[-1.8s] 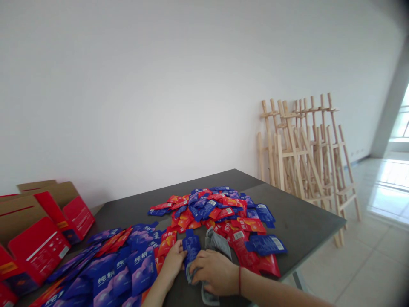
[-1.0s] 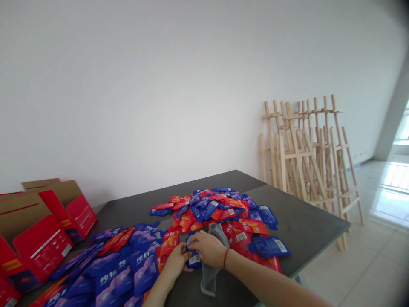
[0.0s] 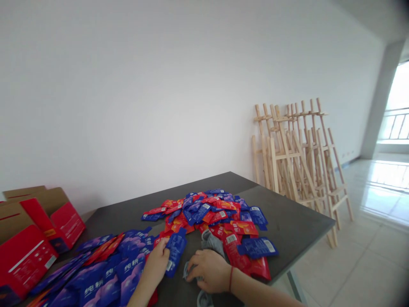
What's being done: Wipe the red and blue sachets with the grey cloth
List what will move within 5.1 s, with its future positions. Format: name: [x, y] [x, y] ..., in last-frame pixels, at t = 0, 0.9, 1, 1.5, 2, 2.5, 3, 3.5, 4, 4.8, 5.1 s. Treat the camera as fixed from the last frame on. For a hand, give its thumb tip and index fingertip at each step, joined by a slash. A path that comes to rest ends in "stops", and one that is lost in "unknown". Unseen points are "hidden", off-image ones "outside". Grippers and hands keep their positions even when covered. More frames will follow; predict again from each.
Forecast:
grey cloth: [208, 260] [209, 260] [208, 258] [209, 267] [210, 272] [207, 270] [205, 271] [207, 272] [211, 278] [208, 260] [208, 256]
blue sachet: [174, 252] [137, 282] stops
red sachet: [179, 223] [181, 223] [181, 221] [178, 244] [188, 261] [187, 262] [185, 266] [191, 261] [194, 256] [192, 258] [190, 258]
left hand: [166, 250]/[174, 241] [174, 237]/[178, 231] [178, 232]/[182, 224] [181, 257]/[189, 247] [179, 258]/[175, 242] [191, 259]/[190, 244] [183, 274]/[190, 247] [182, 277]/[185, 277] [183, 276]/[187, 280] [186, 275]/[191, 277] [185, 276]/[189, 277]
right hand: [196, 286]/[188, 283] [195, 284]/[186, 281] [195, 283]/[186, 281] [199, 263]/[190, 256] [196, 268]/[190, 261] [194, 261]/[186, 254] [189, 276]/[181, 273] [195, 263]/[186, 261] [200, 270]/[192, 269] [196, 250]/[192, 248] [191, 253]/[189, 251]

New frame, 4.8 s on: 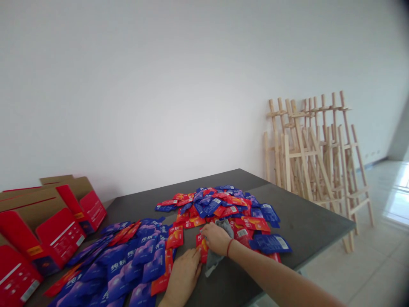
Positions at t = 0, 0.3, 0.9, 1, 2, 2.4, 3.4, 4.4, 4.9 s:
grey cloth: [218, 251] [217, 247] [229, 261] [227, 259] [219, 257] [219, 259] [217, 256] [224, 260] [230, 262]
red sachet: [203, 247] [201, 248] [204, 246] [204, 246] [200, 245] [164, 234] [168, 234] stops
red sachet: [194, 222] [194, 222] [194, 222] [194, 222] [194, 222] [194, 222] [193, 226] [203, 243] [205, 244]
left hand: [198, 263]/[202, 264] [196, 263]/[200, 265] [196, 261]/[198, 264] [196, 260]/[198, 264] [192, 257]/[201, 252] [153, 247]/[159, 241] [190, 237]/[194, 239] [197, 262]/[202, 263] [197, 260]/[200, 263]
right hand: [206, 241]/[202, 239] [202, 243]/[200, 242] [214, 258]/[207, 253] [211, 252]/[205, 248] [206, 248]/[200, 245] [205, 249]/[200, 244] [211, 240]/[200, 233] [210, 262]/[201, 261] [214, 263]/[201, 256]

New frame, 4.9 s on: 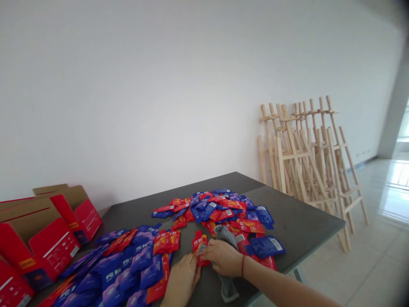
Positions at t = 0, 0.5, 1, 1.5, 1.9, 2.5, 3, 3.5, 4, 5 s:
grey cloth: [227, 266] [227, 263] [220, 270] [212, 266] [216, 268] [214, 271] [215, 272] [210, 265] [215, 269] [212, 266]
red sachet: [201, 249] [191, 246] [195, 244] [194, 254] [196, 253] [196, 253] [194, 245] [192, 253] [179, 238] [149, 252]
left hand: [194, 266]/[197, 268] [193, 266]/[197, 266] [190, 255]/[190, 245] [191, 256]/[190, 243] [189, 252]/[186, 244] [190, 254]/[181, 239] [189, 254]/[182, 240] [188, 256]/[186, 242] [172, 245]/[169, 235] [138, 250]/[139, 253]
right hand: [211, 268]/[198, 261] [212, 257]/[204, 250] [203, 267]/[193, 266] [201, 255]/[193, 241] [204, 261]/[193, 250] [201, 272]/[188, 261] [199, 278]/[186, 269] [195, 257]/[187, 251] [205, 264]/[199, 257] [201, 267]/[196, 260]

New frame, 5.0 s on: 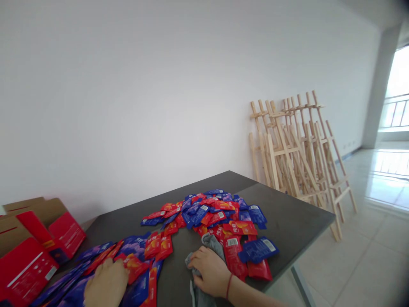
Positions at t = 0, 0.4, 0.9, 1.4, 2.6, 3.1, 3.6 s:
grey cloth: [204, 275] [205, 264] [204, 274] [209, 281] [210, 266] [208, 280] [208, 266]
red sachet: [170, 229] [177, 223] [180, 243] [189, 268] [190, 264] [187, 264] [189, 259]
left hand: [123, 266]/[124, 269] [178, 231]/[173, 226] [180, 253]/[184, 246] [190, 267]/[186, 256] [188, 262]/[189, 262] [185, 260]/[186, 253] [184, 257]/[183, 250]
right hand: [193, 278]/[188, 270] [193, 280]/[188, 270] [198, 261]/[190, 255] [196, 266]/[189, 261] [199, 257]/[194, 254] [196, 276]/[187, 269] [194, 251]/[196, 246]

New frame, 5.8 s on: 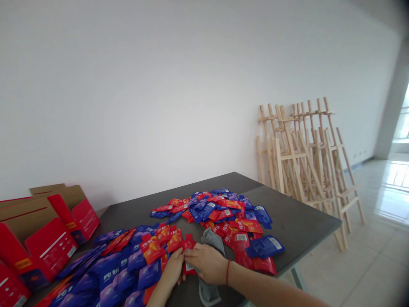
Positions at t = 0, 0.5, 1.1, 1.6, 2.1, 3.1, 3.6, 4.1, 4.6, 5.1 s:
grey cloth: [210, 269] [214, 267] [209, 263] [210, 269] [210, 269] [214, 267] [213, 264] [212, 267] [210, 269] [208, 256]
red sachet: hidden [192, 240] [194, 246] [196, 244] [193, 245] [134, 271] [91, 290] stops
red sachet: [242, 248] [242, 248] [242, 248] [242, 248] [242, 248] [242, 248] [242, 248] [238, 245] [188, 245] [191, 250]
right hand: [196, 275]/[183, 264] [205, 265]/[195, 261] [199, 249]/[193, 243] [199, 269]/[190, 261] [199, 266]/[195, 260] [198, 275]/[197, 269] [194, 288]/[189, 275] unknown

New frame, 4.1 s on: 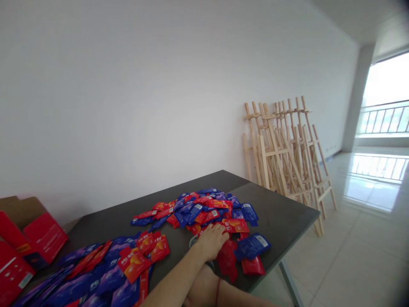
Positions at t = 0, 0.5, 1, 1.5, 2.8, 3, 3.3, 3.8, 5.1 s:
grey cloth: [199, 275] [197, 278] [195, 263] [204, 274] [202, 277] [202, 274] [200, 275] [202, 273] [209, 278]
red sachet: [226, 248] [172, 255] [176, 260] [174, 253] [175, 260] [179, 255] [181, 257] [170, 262] [182, 270]
left hand: [220, 247]/[229, 241] [175, 255]/[176, 250] [180, 269]/[178, 250] [176, 275]/[177, 248] [175, 256]/[181, 254] [179, 261]/[182, 254] [180, 261]/[184, 254] [163, 256]/[166, 255] [175, 267]/[176, 257]

